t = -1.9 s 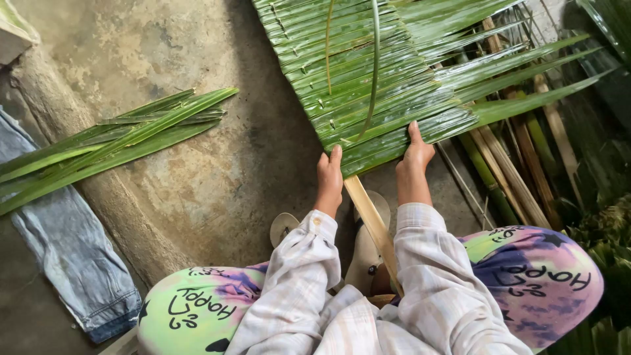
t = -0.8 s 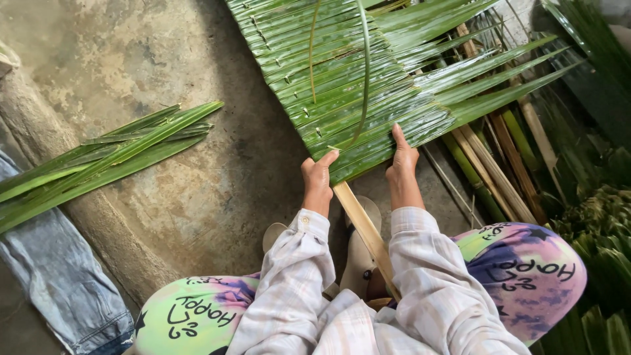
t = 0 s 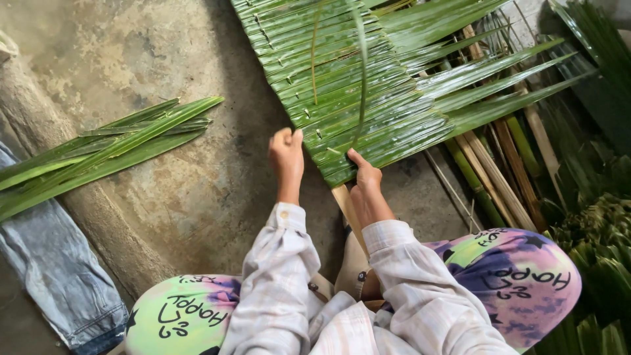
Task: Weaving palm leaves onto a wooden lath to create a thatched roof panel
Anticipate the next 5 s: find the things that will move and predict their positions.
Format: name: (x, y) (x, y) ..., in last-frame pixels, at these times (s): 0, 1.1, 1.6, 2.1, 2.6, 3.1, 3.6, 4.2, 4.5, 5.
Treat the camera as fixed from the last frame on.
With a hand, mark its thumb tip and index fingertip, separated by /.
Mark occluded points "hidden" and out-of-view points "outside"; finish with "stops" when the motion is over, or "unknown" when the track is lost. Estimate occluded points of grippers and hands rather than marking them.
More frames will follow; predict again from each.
thin green stitching strip: (360, 30) (326, 95) (379, 165) (384, 176) (397, 172) (383, 211) (401, 176) (391, 195) (381, 182) (379, 180)
left hand: (299, 130)/(289, 130) (323, 155)/(321, 151) (329, 159)/(327, 158) (330, 158)/(327, 157) (331, 158)/(327, 158) (332, 162)/(326, 162) (332, 157)/(328, 156) (323, 177)/(328, 170) (333, 210)/(333, 202) (327, 191)/(325, 185)

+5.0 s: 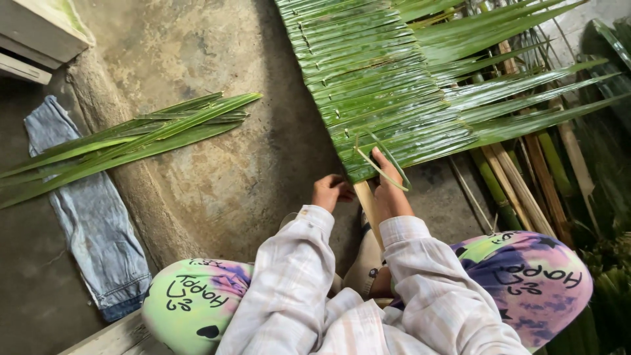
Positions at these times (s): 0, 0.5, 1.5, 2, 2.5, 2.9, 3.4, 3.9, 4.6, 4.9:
palm thatch panel on wooden lath: (363, 57) (363, 59) (359, 62) (362, 61) (368, 57) (372, 51) (380, 25) (377, 34) (362, 38) (362, 46)
thin green stitching strip: (402, 176) (411, 175) (420, 174) (420, 172) (407, 161) (398, 155) (403, 105) (349, 76) (370, 94) (376, 96)
left hand: (350, 183)/(349, 178) (350, 176)/(356, 178) (354, 169)/(361, 171) (356, 168)/(364, 169) (363, 159)/(363, 156) (363, 148)/(363, 148) (416, 42)/(413, 57) (341, 46)/(342, 46) (343, 117)/(340, 123) (362, 160)/(367, 151)
right hand: (371, 144)/(374, 156) (373, 144)/(377, 158) (375, 143)/(382, 160) (376, 144)/(382, 159) (373, 138)/(377, 151) (372, 140)/(379, 149) (374, 139)/(380, 142) (371, 137)/(380, 149) stops

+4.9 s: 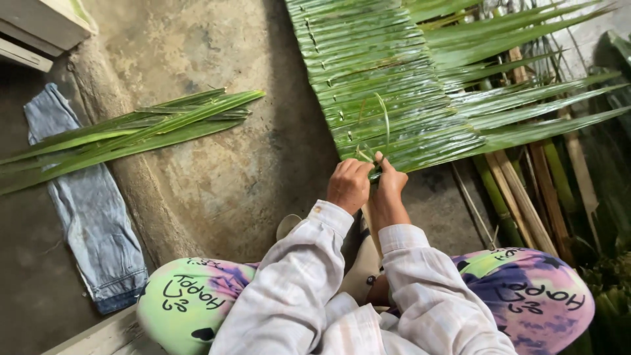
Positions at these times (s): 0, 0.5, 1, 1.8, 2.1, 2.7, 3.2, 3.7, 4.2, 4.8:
palm thatch panel on wooden lath: (373, 64) (376, 68) (374, 63) (370, 58) (361, 53) (353, 52) (346, 43) stops
thin green stitching strip: (385, 113) (417, 180) (419, 188) (426, 216) (428, 222) (431, 132) stops
left hand: (366, 175)/(372, 166) (430, 228)/(415, 218) (428, 202)/(408, 172) (437, 231)/(419, 255) (437, 235)/(420, 255) (278, 279)/(257, 245) (304, 238)/(283, 210) (311, 245)/(286, 231) (308, 244)/(287, 227) (315, 267)/(307, 237)
right hand: (376, 154)/(383, 163) (376, 152)/(383, 163) (382, 152)/(387, 162) (375, 149)/(385, 159) (372, 147)/(383, 155) (390, 148)/(399, 157) (425, 175)/(427, 174) (549, 247)/(557, 236) (417, 267)/(423, 244) (589, 315)/(618, 307)

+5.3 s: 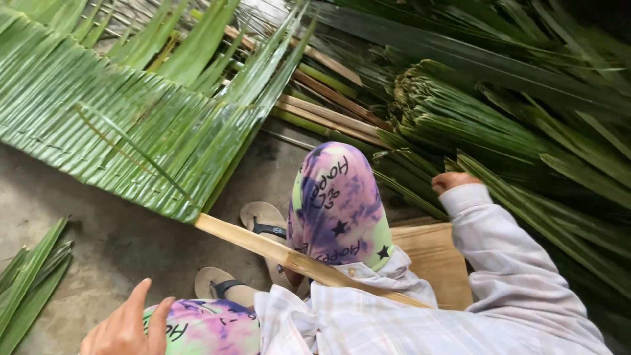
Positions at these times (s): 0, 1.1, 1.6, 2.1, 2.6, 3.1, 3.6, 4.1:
long green palm leaflets: (513, 222) (438, 168) (314, 136) (146, 94) (162, 248) (210, 211) (211, 213) (210, 221)
left hand: (169, 294)/(144, 281) (159, 301)/(135, 287) (155, 307)/(123, 301) (162, 307)/(130, 299) (213, 206)/(212, 202) (208, 221)/(204, 215) (207, 221)/(199, 223) (188, 218)/(183, 215)
right hand: (435, 188)/(435, 185) (408, 147)/(411, 147) unknown

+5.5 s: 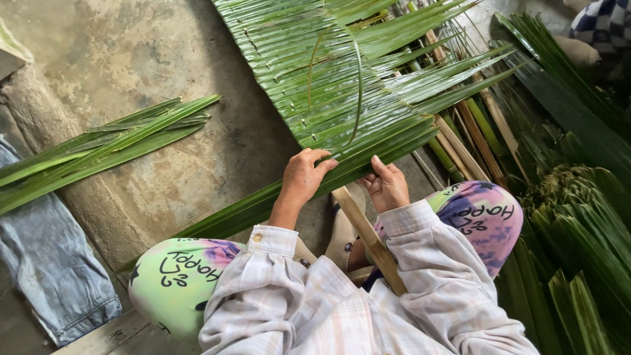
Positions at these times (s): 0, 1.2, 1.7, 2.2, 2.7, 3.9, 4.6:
long green palm leaflets: (333, 173) (324, 185) (325, 183) (325, 180) (327, 180) (318, 170) (318, 168)
left hand: (336, 162)/(331, 156) (311, 189)/(307, 182) (318, 187)/(315, 172) (317, 184)/(314, 171) (317, 183)/(314, 172) (308, 172)/(305, 164) (308, 168)/(303, 161)
right hand: (373, 158)/(369, 159) (382, 155)/(386, 162) (379, 153)/(381, 162) (346, 165)/(353, 174) (346, 163)/(351, 170) (330, 159)/(337, 163) (331, 152)/(338, 157)

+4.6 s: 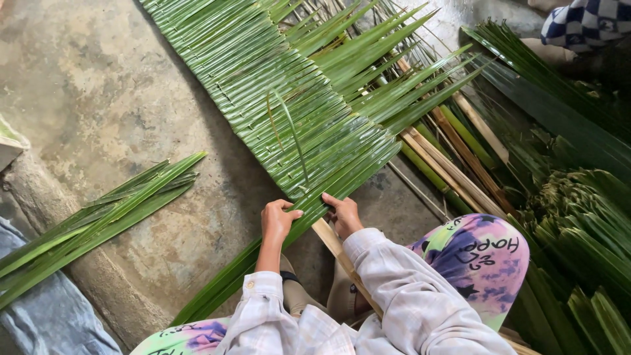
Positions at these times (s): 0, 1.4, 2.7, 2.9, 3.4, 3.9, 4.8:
palm thatch panel on wooden lath: (254, 84) (254, 84) (262, 89) (261, 90) (262, 90) (264, 86) (268, 90)
long green palm leaflets: (309, 210) (309, 208) (313, 206) (315, 206) (321, 202) (357, 164) (371, 157)
left hand: (298, 212)/(293, 206) (298, 212)/(293, 205) (304, 209)/(295, 221) (305, 208)/(296, 211) (312, 197)/(307, 198) (321, 190)/(312, 193) (319, 192)/(312, 193)
right hand: (319, 193)/(327, 194) (320, 193)/(326, 196) (321, 193)/(328, 195) (321, 193)/(329, 195) (321, 195)/(332, 202) (324, 186)/(337, 181) (347, 151)/(358, 160)

